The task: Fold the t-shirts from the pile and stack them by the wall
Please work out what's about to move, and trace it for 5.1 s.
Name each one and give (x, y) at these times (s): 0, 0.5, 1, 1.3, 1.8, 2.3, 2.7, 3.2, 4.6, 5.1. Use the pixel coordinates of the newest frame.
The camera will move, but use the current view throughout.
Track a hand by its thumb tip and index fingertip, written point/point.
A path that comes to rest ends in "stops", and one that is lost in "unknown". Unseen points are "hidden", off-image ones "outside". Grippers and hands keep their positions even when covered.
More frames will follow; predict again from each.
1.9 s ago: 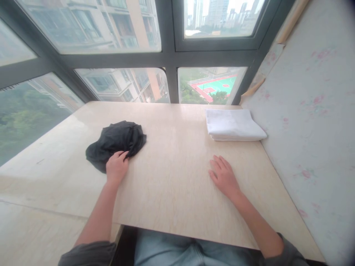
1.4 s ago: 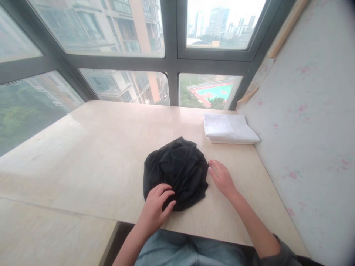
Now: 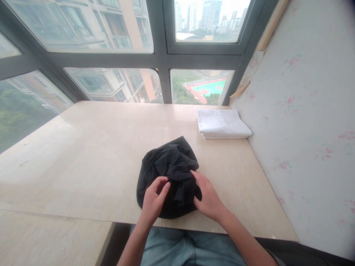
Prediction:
black sleeveless t-shirt: (170, 176) (170, 177) (162, 174) (163, 176) (166, 166) (156, 175) (157, 174) (158, 175) hidden (124, 164)
left hand: (170, 184)/(169, 183) (141, 175)/(136, 174) (94, 165)/(86, 165) (124, 163)/(121, 160) (140, 176)/(138, 166) (189, 206)/(184, 191) (189, 204)/(188, 191) (170, 208)/(171, 201) unknown
right hand: (195, 192)/(191, 173) (224, 163)/(218, 156) (241, 153)/(239, 148) (231, 161)/(223, 152) (155, 186)/(150, 185) (178, 153)/(176, 150) (186, 154)/(182, 152) (195, 151)/(198, 155) unknown

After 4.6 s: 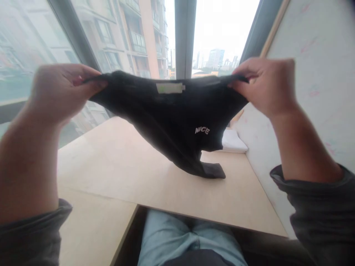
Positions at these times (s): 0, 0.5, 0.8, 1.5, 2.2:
black sleeveless t-shirt: (175, 122) (176, 144) (177, 151) (178, 164) (173, 159)

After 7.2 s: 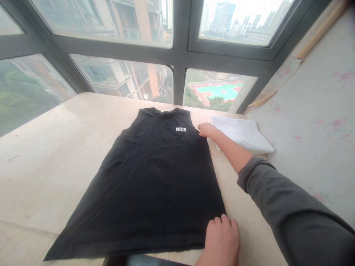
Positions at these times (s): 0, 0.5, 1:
black sleeveless t-shirt: (155, 174) (153, 176) (146, 177)
left hand: (232, 248)/(232, 231) (227, 246)/(232, 240) (157, 242)/(165, 234)
right hand: (201, 135)/(200, 132) (201, 136)/(204, 136) (173, 133)/(174, 133)

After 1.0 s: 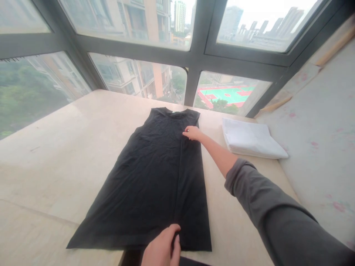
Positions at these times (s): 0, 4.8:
black sleeveless t-shirt: (161, 174) (161, 191)
right hand: (185, 133)/(186, 133) (139, 136)/(145, 136)

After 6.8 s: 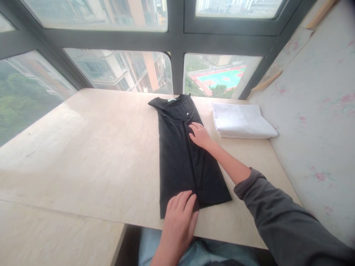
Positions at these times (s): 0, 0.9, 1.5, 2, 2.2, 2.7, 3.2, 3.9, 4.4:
black sleeveless t-shirt: (184, 151) (186, 150) (184, 155) (189, 170) (191, 166) (187, 160) (186, 159) (191, 159) (190, 170)
left hand: (191, 211)/(196, 197) (163, 218)/(174, 210) (185, 225)/(185, 206) (141, 136)/(142, 128) (145, 122)/(146, 111) (154, 104)/(156, 103) (161, 108)/(161, 108) (182, 142)/(181, 135) (175, 151)/(171, 138)
right hand: (190, 135)/(189, 128) (197, 212)/(197, 213) (191, 185)/(184, 170) (185, 150)/(181, 147) (180, 142)/(176, 139) (183, 141)/(177, 136) (184, 141)/(180, 136) (196, 146)/(190, 141) (192, 148)/(188, 142)

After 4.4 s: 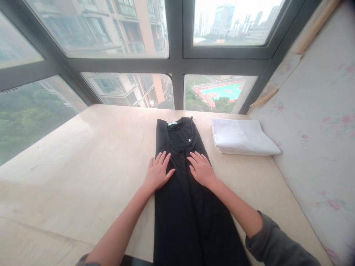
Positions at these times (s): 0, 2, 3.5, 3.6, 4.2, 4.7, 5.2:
black sleeveless t-shirt: (189, 188) (194, 229) (189, 188) (189, 193) (192, 220) (195, 223) (194, 213)
left hand: (174, 168)/(171, 154) outside (187, 201)/(185, 181) (187, 207)/(185, 186) outside/(189, 258) outside/(193, 259) (182, 219)/(177, 199)
right hand: (191, 165)/(187, 157) outside (198, 193)/(193, 178) (200, 199)/(194, 183) (216, 264)/(203, 241) (224, 212)/(214, 199) (205, 157)/(200, 147)

